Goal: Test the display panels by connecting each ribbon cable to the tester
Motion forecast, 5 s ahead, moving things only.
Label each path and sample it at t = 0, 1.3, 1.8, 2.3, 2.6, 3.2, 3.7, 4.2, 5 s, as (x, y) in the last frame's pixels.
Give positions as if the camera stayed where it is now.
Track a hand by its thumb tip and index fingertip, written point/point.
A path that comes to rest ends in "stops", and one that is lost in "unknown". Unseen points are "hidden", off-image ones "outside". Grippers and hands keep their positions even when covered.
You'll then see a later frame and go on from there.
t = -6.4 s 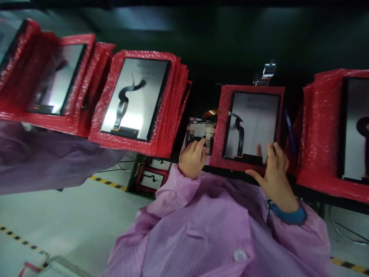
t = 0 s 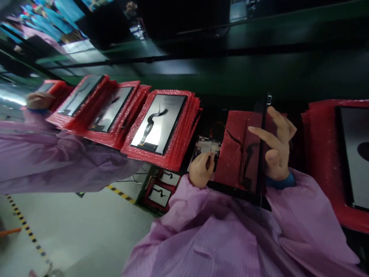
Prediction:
display panel with black ribbon cable: (254, 150) (253, 151) (254, 150) (274, 154) (253, 149) stops
brown tester flex cable: (221, 125) (221, 125) (221, 125) (221, 125) (222, 129) (223, 134) (221, 141) (222, 143) (212, 123)
left hand: (212, 158)/(215, 156) (215, 166)/(219, 161) (216, 164)/(218, 159) (220, 174)/(225, 166) (218, 173)/(223, 165) (230, 135)/(230, 129) (230, 139)/(224, 143) (231, 141)/(226, 145) (213, 128)/(211, 120)
right hand: (272, 153)/(248, 129) (265, 151)/(247, 131) (263, 151)/(247, 130) (291, 164)/(289, 145) (268, 160)/(267, 143) (232, 140)/(232, 142) (234, 145)/(233, 146) (232, 144)/(234, 147) (238, 134)/(240, 127)

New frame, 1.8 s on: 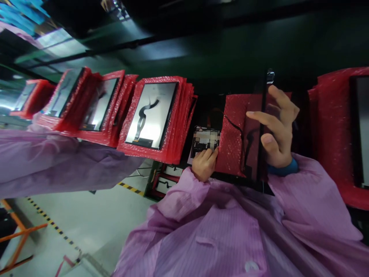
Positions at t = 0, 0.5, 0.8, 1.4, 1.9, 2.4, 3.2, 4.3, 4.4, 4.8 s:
display panel with black ribbon cable: (255, 136) (277, 138) (254, 135) stops
brown tester flex cable: (218, 111) (218, 111) (219, 115) (221, 121) (220, 129) (221, 131) (208, 110) (214, 112) stops
left hand: (216, 154)/(218, 149) (221, 164)/(225, 155) (219, 162)/(224, 155) (228, 122)/(228, 115) (228, 126)/(223, 132) (230, 128)/(225, 133) (208, 116)/(205, 107) (241, 164)/(241, 163) (240, 163)/(240, 163) (239, 161)/(238, 163)
right hand: (265, 137)/(247, 114) (296, 148)/(294, 127) (271, 145)/(270, 127) (231, 127)/(231, 129) (233, 132)/(233, 133) (232, 132)/(233, 135) (237, 121)/(240, 112) (238, 133)/(243, 116) (238, 134)/(241, 120) (237, 136)/(239, 126)

